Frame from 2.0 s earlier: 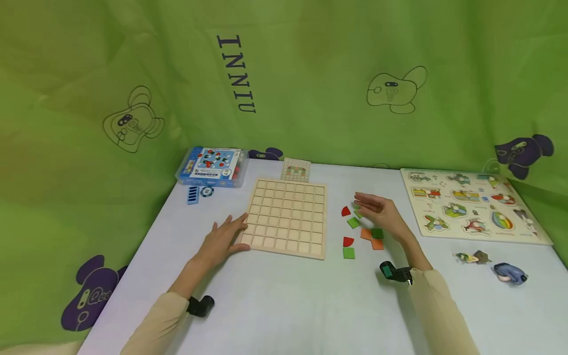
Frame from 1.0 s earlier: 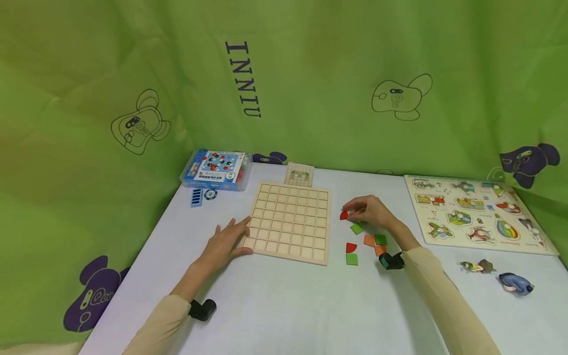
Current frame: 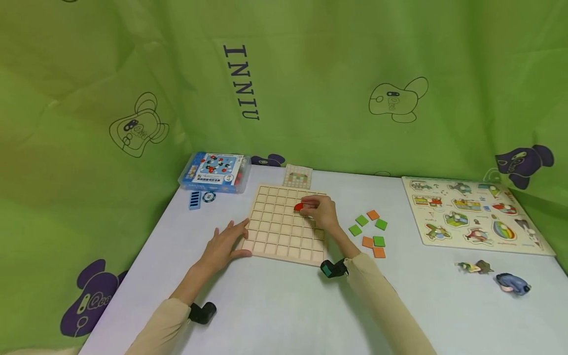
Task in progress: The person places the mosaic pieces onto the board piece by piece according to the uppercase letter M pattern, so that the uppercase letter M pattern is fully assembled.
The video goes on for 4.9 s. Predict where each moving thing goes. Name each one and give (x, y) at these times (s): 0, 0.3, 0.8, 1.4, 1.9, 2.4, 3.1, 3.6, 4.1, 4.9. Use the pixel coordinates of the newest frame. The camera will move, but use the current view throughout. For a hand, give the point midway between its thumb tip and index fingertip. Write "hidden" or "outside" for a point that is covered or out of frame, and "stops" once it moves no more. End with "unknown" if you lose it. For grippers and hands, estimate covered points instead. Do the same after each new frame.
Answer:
red quarter-circle mosaic tile: (298, 207) (282, 208) (270, 208) stops
green square mosaic tile: (381, 224) (381, 224) (381, 224) (381, 224) (381, 224) (381, 224) (382, 218) (348, 215) (292, 209) (279, 208)
right hand: (301, 206) (284, 206) (272, 207) (268, 203) (315, 209) (386, 225) (387, 219) (351, 214) (293, 208) (304, 208)

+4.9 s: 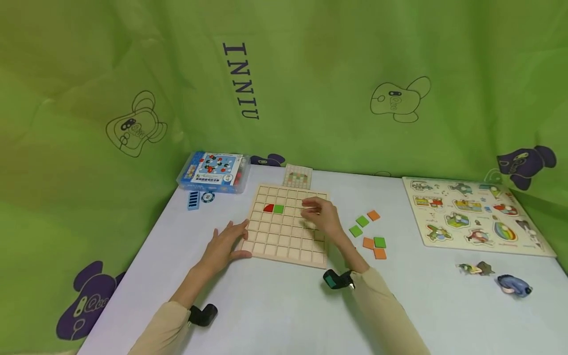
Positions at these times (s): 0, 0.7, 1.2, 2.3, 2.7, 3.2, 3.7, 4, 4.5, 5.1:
orange square mosaic tile: (374, 215) (374, 215) (376, 210) (300, 211) (291, 210) stops
green square mosaic tile: (380, 242) (380, 242) (380, 242) (380, 242) (380, 242) (380, 242) (380, 242) (381, 241) (380, 234) (346, 224)
right hand: (303, 209) (377, 214) (381, 210) (302, 211) (294, 209) (309, 211) (377, 234) (386, 241) (388, 234) (352, 225)

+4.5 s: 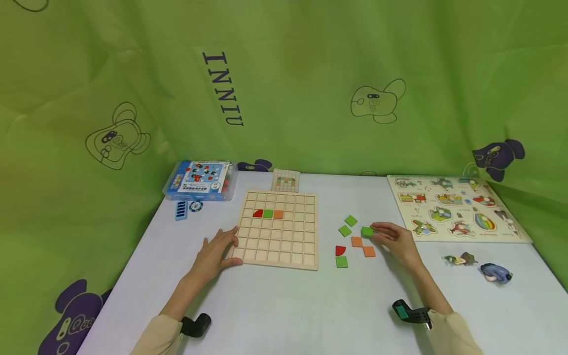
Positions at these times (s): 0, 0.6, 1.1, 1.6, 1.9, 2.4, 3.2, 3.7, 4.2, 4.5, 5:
green square mosaic tile: (367, 232) (334, 224) (300, 219) (290, 214) stops
red quarter-circle mosaic tile: (340, 250) (340, 250) (340, 250) (340, 250) (340, 250) (340, 250) (325, 242) (316, 222) (302, 216) stops
right hand: (375, 231) (340, 224) (305, 217) (294, 212) (299, 214) (349, 247) (328, 244) (318, 224) (302, 217) (300, 217) (354, 220)

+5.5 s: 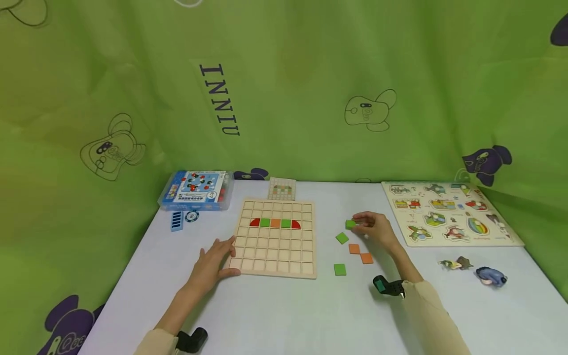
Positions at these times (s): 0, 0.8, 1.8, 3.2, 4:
green square mosaic tile: (351, 224) (272, 230) (253, 230) stops
right hand: (354, 224) (273, 231) (255, 230) (329, 248) (367, 252)

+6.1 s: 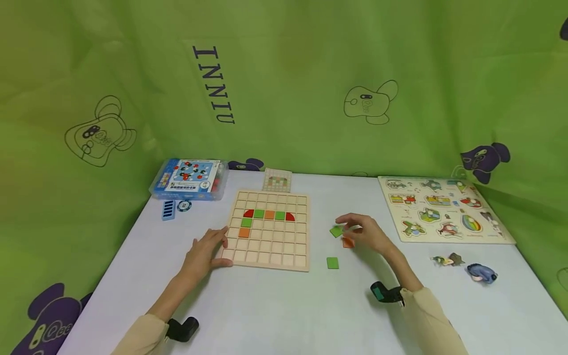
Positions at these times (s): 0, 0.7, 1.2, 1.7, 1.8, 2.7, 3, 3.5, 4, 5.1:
green square mosaic tile: (336, 231) (334, 225) (317, 220) (275, 224) (271, 225) stops
green square mosaic tile: (333, 263) (333, 263) (333, 263) (333, 263) (333, 263) (333, 263) (333, 263) (329, 252) (313, 230) (290, 227)
right hand: (340, 230) (338, 225) (320, 221) (278, 225) (274, 224) (343, 241) (340, 263) (334, 256) (317, 232) (326, 234)

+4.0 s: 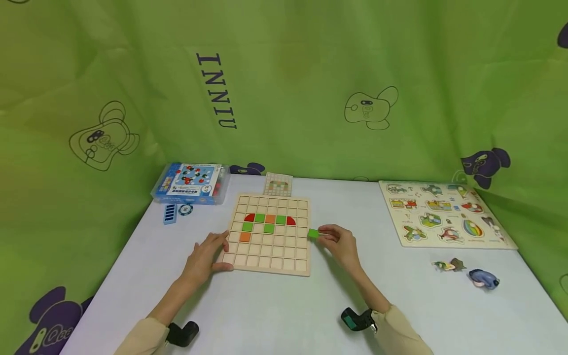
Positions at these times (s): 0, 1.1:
green square mosaic tile: (313, 234) (291, 231)

